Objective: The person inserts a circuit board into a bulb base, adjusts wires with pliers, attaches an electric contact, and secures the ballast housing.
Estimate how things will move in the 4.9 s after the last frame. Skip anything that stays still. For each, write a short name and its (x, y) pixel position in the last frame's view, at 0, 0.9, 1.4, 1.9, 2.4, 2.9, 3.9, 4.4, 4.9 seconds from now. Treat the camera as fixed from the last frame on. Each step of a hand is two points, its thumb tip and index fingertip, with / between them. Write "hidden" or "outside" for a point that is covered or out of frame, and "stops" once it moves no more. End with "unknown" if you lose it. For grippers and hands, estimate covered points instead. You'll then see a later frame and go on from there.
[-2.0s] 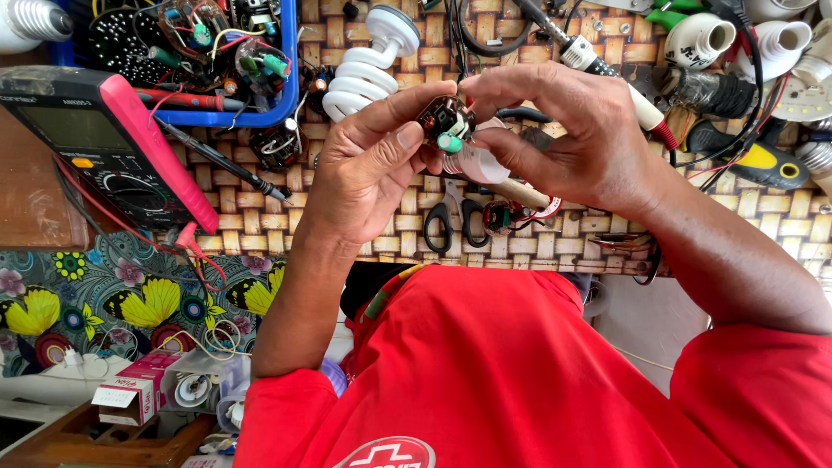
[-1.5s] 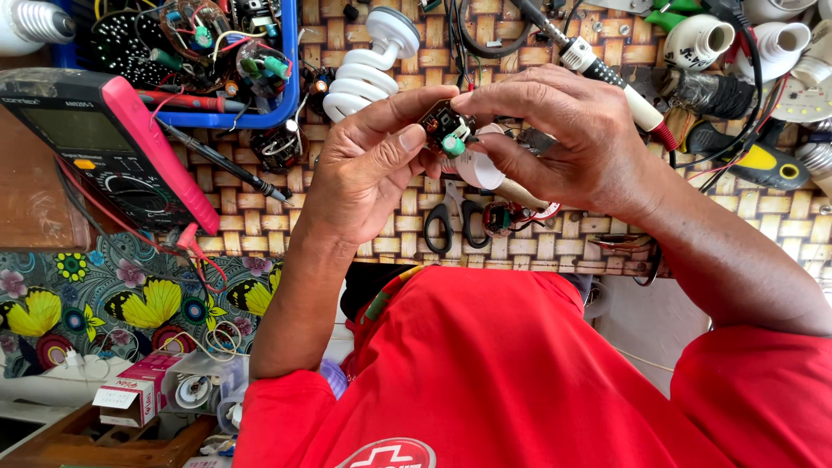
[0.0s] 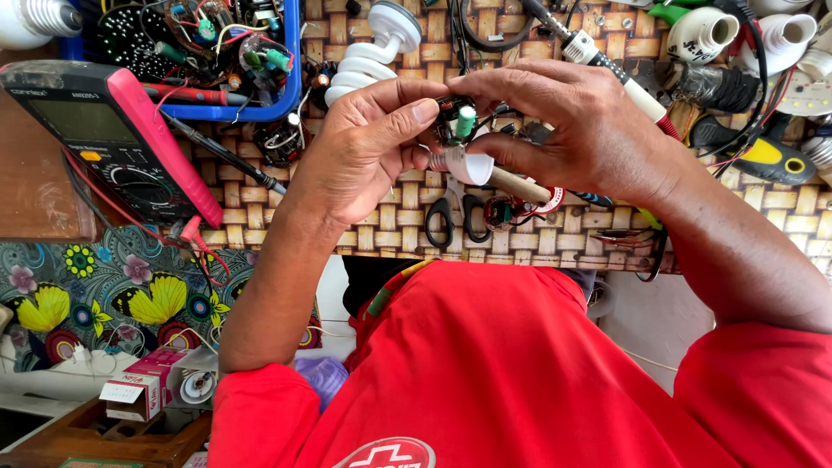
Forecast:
round circuit board with green capacitor: (454, 121) (472, 103) (487, 77) (495, 67) (519, 91) (511, 112) (470, 160) (461, 162) (438, 179)
white plastic bulb housing with screw base: (465, 164) (468, 156) (471, 141) (480, 135) (498, 164) (509, 191) (496, 209) (479, 213) (463, 224)
white spiral CFL bulb: (370, 58) (370, 58) (397, 34) (398, 65) (414, 155) (424, 190) (426, 203) (413, 190) (408, 192)
left hand: (429, 109)/(446, 92) (406, 75)/(407, 64) (440, 43)/(367, 14) (445, 85)/(388, 15) (425, 193)/(411, 104) (458, 250)/(454, 150) (460, 248)/(446, 148) (460, 222)/(434, 147) (450, 212)/(428, 139)
right hand: (470, 154)/(458, 84) (476, 133)/(475, 72) (489, 112)/(492, 52) (498, 102)/(498, 43) (516, 134)/(521, 64) (514, 153)/(507, 76) (488, 192)/(470, 133) (478, 192)/(459, 137) (461, 206)/(437, 150)

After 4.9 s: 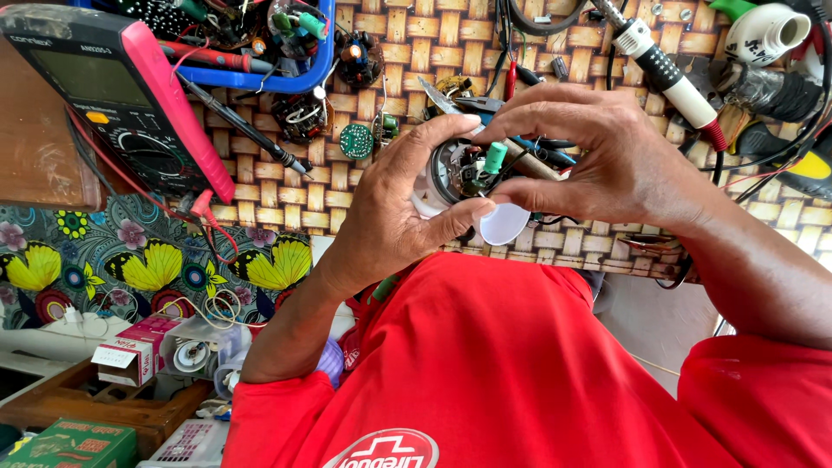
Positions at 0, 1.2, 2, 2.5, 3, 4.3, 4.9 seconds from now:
round circuit board with green capacitor: (477, 170) (476, 171) (438, 134) (434, 158) (431, 180) (405, 175) (415, 164)
white plastic bulb housing with screw base: (501, 221) (509, 219) (478, 179) (475, 195) (477, 217) (441, 259) (434, 253)
white spiral CFL bulb: (445, 182) (445, 183) (412, 151) (406, 175) (402, 194) (427, 201) (436, 197)
needle-nose pliers: (489, 105) (489, 105) (489, 105) (503, 107) (539, 92) (528, 137) (511, 142)
left hand: (488, 207)/(470, 126) (492, 205)/(472, 135) (459, 161)/(431, 105) (456, 182)/(427, 128) (451, 214)/(424, 146) (400, 212)/(410, 150) (400, 192)/(419, 135)
right hand: (499, 201)/(479, 139) (504, 193)/(493, 140) (562, 66)/(562, 64) (519, 121)/(531, 115) (556, 117)/(557, 113) (523, 163)/(564, 139) (507, 169)/(527, 141)

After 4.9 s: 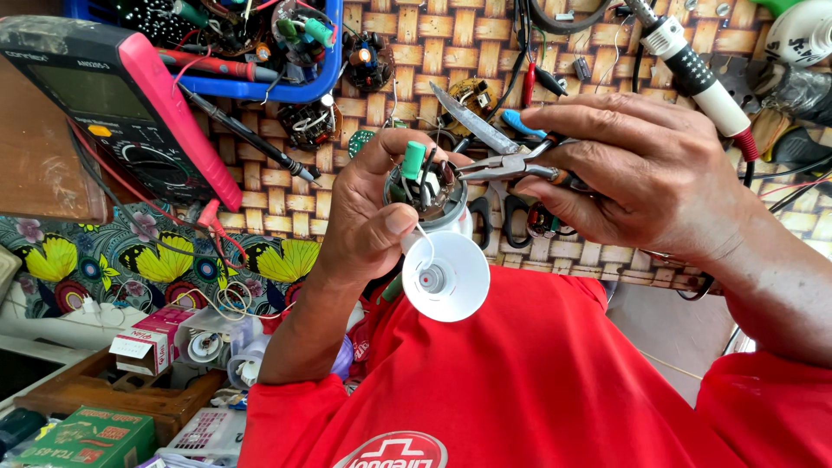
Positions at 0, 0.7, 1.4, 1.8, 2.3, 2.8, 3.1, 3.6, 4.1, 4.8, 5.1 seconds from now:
round circuit board with green capacitor: (424, 182) (437, 179) (444, 179) (435, 169) (434, 166) (447, 168) (440, 163) (427, 154) (429, 143) (434, 145) (437, 146)
white plastic bulb housing with screw base: (443, 276) (421, 274) (431, 273) (419, 263) (440, 256) (425, 252) (416, 250) (433, 243) (427, 225) (432, 227) (434, 228)
white spiral CFL bulb: (446, 217) (459, 235) (466, 233) (459, 227) (456, 214) (461, 228) (456, 230) (452, 200) (452, 194) (451, 187) (453, 187)
needle-nose pliers: (526, 165) (537, 177) (538, 175) (533, 171) (532, 168) (526, 167) (523, 162) (519, 161) (514, 150) (521, 148) (522, 152)
left hand: (408, 215)/(428, 149) (416, 199)/(449, 158) (421, 202)/(451, 155) (412, 186)/(441, 145) (418, 189)/(438, 154) (427, 180)/(453, 152) (415, 176)/(432, 150) (408, 174)/(430, 136) (409, 158)/(426, 134) (416, 159)/(432, 136) (419, 159)/(434, 136)
right hand: (521, 187)/(542, 157) (532, 193)/(573, 176) (537, 185)/(588, 168) (546, 179)/(597, 170) (538, 177)/(589, 167) (535, 174)/(575, 162) (543, 157)/(573, 149) (520, 163)/(566, 161) (513, 155)/(562, 152) (512, 160)/(570, 148) (514, 161)/(569, 153)

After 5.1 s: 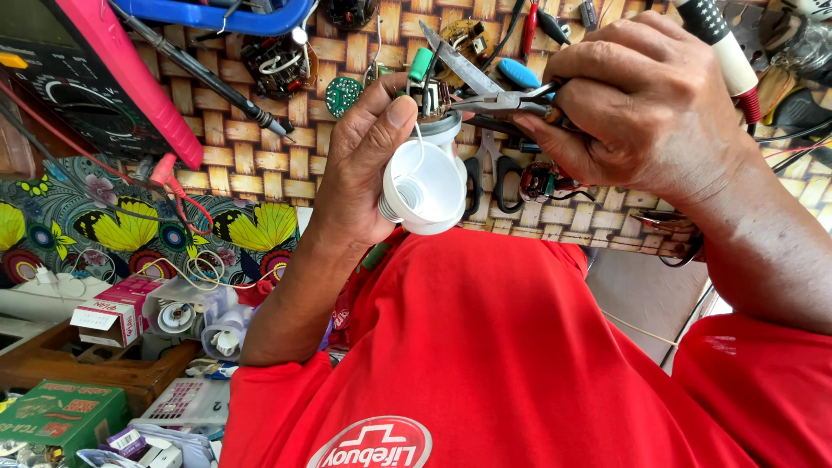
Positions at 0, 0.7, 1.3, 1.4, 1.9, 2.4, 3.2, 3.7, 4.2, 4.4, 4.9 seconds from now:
round circuit board with green capacitor: (426, 94) (435, 104) (431, 97) (433, 99) (435, 103) (435, 101) (432, 100) (435, 103) (431, 112) stops
white plastic bulb housing with screw base: (421, 187) (406, 186) (401, 175) (404, 179) (427, 194) (435, 192) (434, 190) (440, 196) (457, 200) stops
white spiral CFL bulb: (443, 142) (445, 196) (443, 195) (445, 196) (449, 149) (448, 145) (447, 140) (451, 146) (424, 153) stops
needle-nose pliers: (521, 101) (517, 108) (518, 109) (519, 111) (534, 101) (531, 115) stops
left hand: (406, 107)/(423, 84) (411, 110)/(422, 110) (404, 100)/(423, 100) (407, 103)/(427, 91) (415, 120)/(436, 90) (420, 121)/(429, 89) (420, 115)/(429, 85) (428, 126)/(428, 92) (435, 137)/(426, 94) stops
right hand: (512, 113)/(571, 105) (516, 111)/(576, 106) (527, 114)/(580, 117) (524, 119)/(577, 125) (526, 115)/(578, 117) (528, 130)/(575, 121) (533, 128)/(564, 115) (534, 128)/(595, 126) (537, 137)/(589, 132) (532, 129)/(562, 109) (534, 131)/(591, 128)

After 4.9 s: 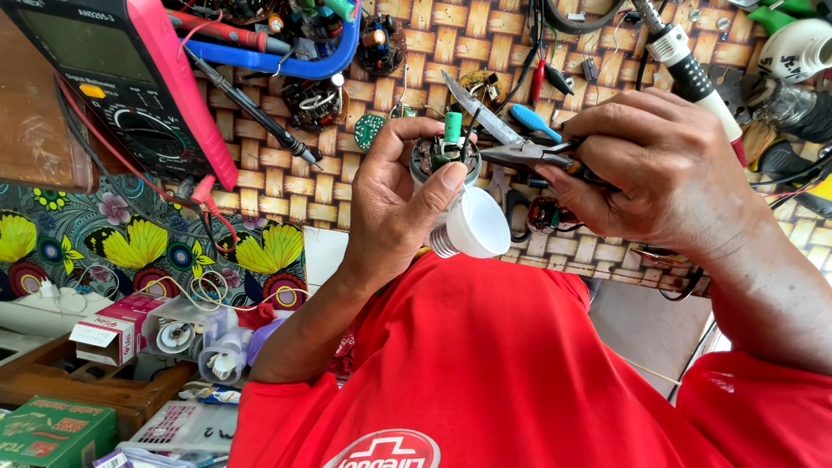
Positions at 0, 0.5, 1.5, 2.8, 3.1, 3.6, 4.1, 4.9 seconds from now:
white plastic bulb housing with screw base: (471, 225) (470, 224) (445, 232) (421, 229) (442, 230) (448, 230) (440, 233) (438, 231)
white spiral CFL bulb: (439, 186) (440, 185) (476, 207) (454, 244) (462, 198) (461, 184) (466, 194) (468, 199)
left hand: (455, 171)/(443, 133) (454, 169)/(442, 132) (454, 163)/(467, 143) (446, 169)/(449, 163) (447, 163)/(454, 153) (438, 157)/(445, 140) (438, 159)/(459, 140) (440, 164)/(462, 145)
right hand: (541, 168)/(591, 168) (537, 166)/(558, 152) (539, 174)/(589, 164) (548, 158)/(589, 158) (539, 156)/(585, 155) (544, 156)/(587, 160) (540, 161)/(578, 152) (538, 161)/(587, 163)

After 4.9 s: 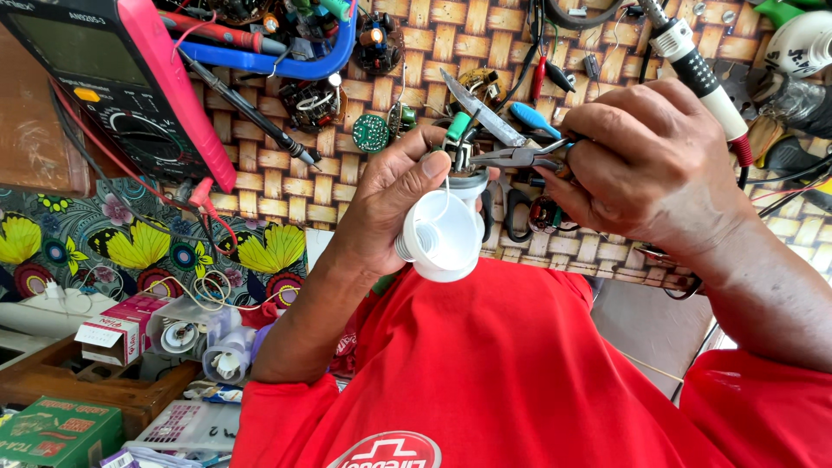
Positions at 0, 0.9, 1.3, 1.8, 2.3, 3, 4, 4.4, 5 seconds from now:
round circuit board with green capacitor: (458, 149) (452, 154) (452, 160) (447, 144) (450, 169) (431, 152) (457, 160) (473, 154) (480, 148)
white plastic bulb housing with screw base: (438, 231) (435, 236) (433, 235) (482, 215) (457, 242) (498, 204) (505, 198) (508, 179) (513, 180)
white spiral CFL bulb: (468, 199) (464, 199) (410, 244) (427, 224) (399, 237) (439, 210) (427, 185) (447, 177) (462, 176)
needle-nose pliers: (534, 157) (527, 161) (521, 163) (529, 151) (518, 172) (524, 158) (575, 123) (555, 148) (529, 153)
left hand: (439, 164)/(462, 144) (438, 169)/(457, 153) (449, 172)/(448, 159) (452, 158)/(442, 142) (452, 177)/(452, 172) (440, 178)/(428, 132) (492, 182)/(451, 132) (500, 163)/(460, 130) (508, 160)/(465, 129)
right hand: (539, 160)/(589, 161) (533, 163)/(575, 160) (530, 166)/(573, 161) (544, 137)/(586, 151) (523, 175)/(566, 164) (519, 165)/(562, 154) (568, 132)/(584, 134) (547, 159)/(571, 143) (521, 157)/(558, 145)

